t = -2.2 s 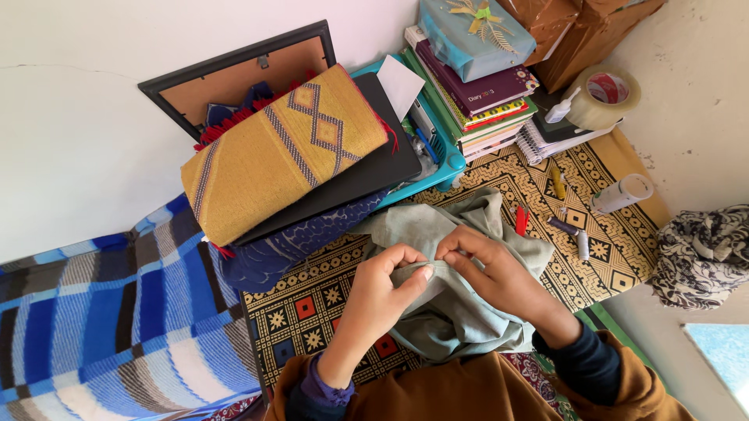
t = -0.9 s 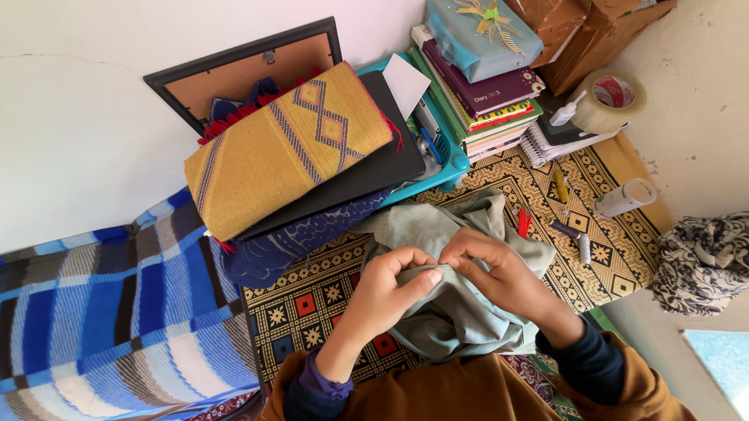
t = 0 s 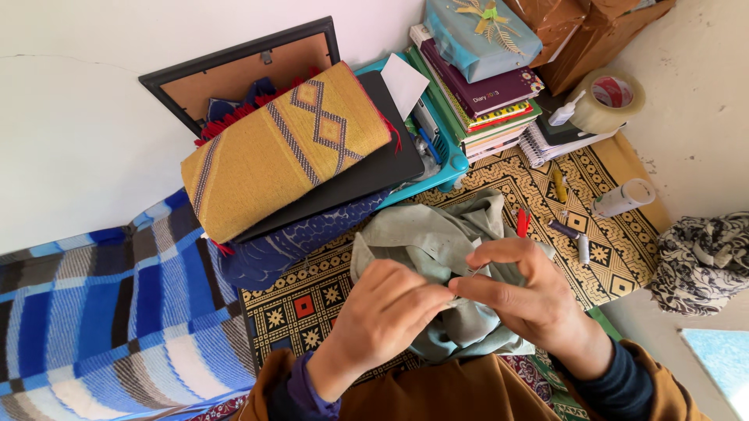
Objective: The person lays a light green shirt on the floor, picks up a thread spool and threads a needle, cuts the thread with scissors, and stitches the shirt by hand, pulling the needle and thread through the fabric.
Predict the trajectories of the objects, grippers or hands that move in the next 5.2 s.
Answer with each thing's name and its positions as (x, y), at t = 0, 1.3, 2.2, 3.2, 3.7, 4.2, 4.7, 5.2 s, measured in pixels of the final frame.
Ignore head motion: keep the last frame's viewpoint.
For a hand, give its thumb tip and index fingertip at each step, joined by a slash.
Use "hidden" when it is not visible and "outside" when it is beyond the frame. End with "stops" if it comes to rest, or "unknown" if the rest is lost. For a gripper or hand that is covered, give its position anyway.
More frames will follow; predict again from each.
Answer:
light green shirt: (445, 263) (451, 283) (456, 277) (454, 263) stops
needle with white thread: (452, 292) (425, 256) (603, 202) (419, 278) (421, 279) (421, 283) (420, 286) (423, 289)
left hand: (446, 304)/(447, 294) (427, 264)/(424, 261) (379, 242)/(378, 242) (411, 272)/(410, 267) (413, 277)/(411, 267) (412, 286)/(415, 275) stops
right hand: (483, 290)/(458, 284) (442, 274)/(434, 255) (627, 206)/(621, 201) (427, 292)/(415, 295) (431, 293)/(418, 299) (432, 293)/(420, 303) (427, 292)/(416, 295) (432, 298)/(424, 300)

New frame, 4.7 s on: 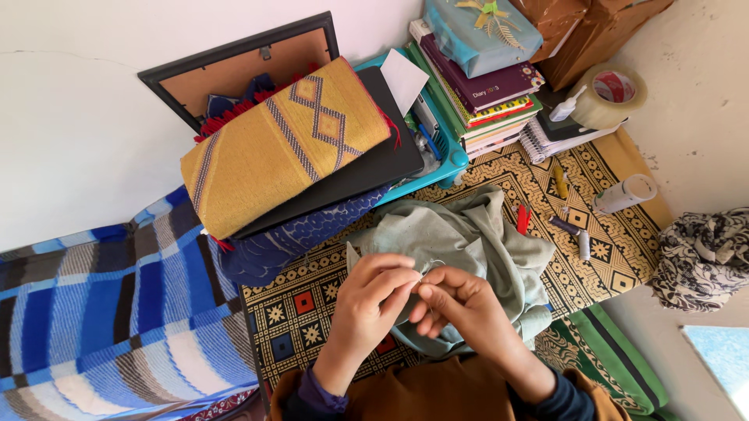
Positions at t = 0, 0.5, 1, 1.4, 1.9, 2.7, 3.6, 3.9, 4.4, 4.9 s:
light green shirt: (454, 257) (453, 256) (453, 255) (453, 258) (452, 262) (456, 280) (460, 274) (462, 274) (454, 285) (447, 280)
needle with white thread: (420, 282) (423, 285) (419, 283) (420, 286) (418, 291) (443, 267) (568, 185) (590, 187) (443, 262) (436, 264)
left hand: (410, 283)/(413, 274) (413, 283)/(414, 276) (407, 278)/(408, 271) (408, 281)/(409, 274) (401, 272)/(399, 266) (432, 282)/(434, 273) (401, 252)/(402, 244) (422, 265)/(422, 257) (429, 271)/(429, 265) (425, 272)/(420, 261)
right hand: (427, 289)/(416, 291) (431, 295)/(423, 296) (430, 294)/(419, 291) (429, 299)/(416, 306) (431, 304)/(429, 325) (452, 251)/(445, 258) (586, 184)/(578, 183) (603, 181)/(597, 179) (458, 255)/(445, 249) (455, 271)/(442, 262)

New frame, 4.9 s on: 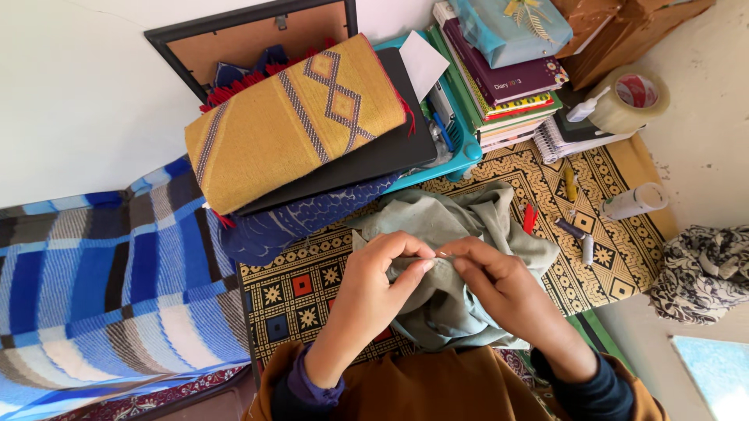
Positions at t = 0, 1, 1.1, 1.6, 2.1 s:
light green shirt: (451, 275) (451, 274) (451, 274) (450, 272) (444, 258)
needle with white thread: (439, 257) (444, 260) (444, 261) (449, 260) (453, 279)
left hand: (429, 264)/(425, 254) (432, 267)/(432, 261) (430, 269)/(431, 262) (435, 269)/(434, 260) (438, 300)/(437, 295)
right hand: (458, 266)/(445, 256) (457, 264)/(448, 261) (459, 264)/(450, 261) (466, 264)/(453, 258) (479, 286)/(465, 276)

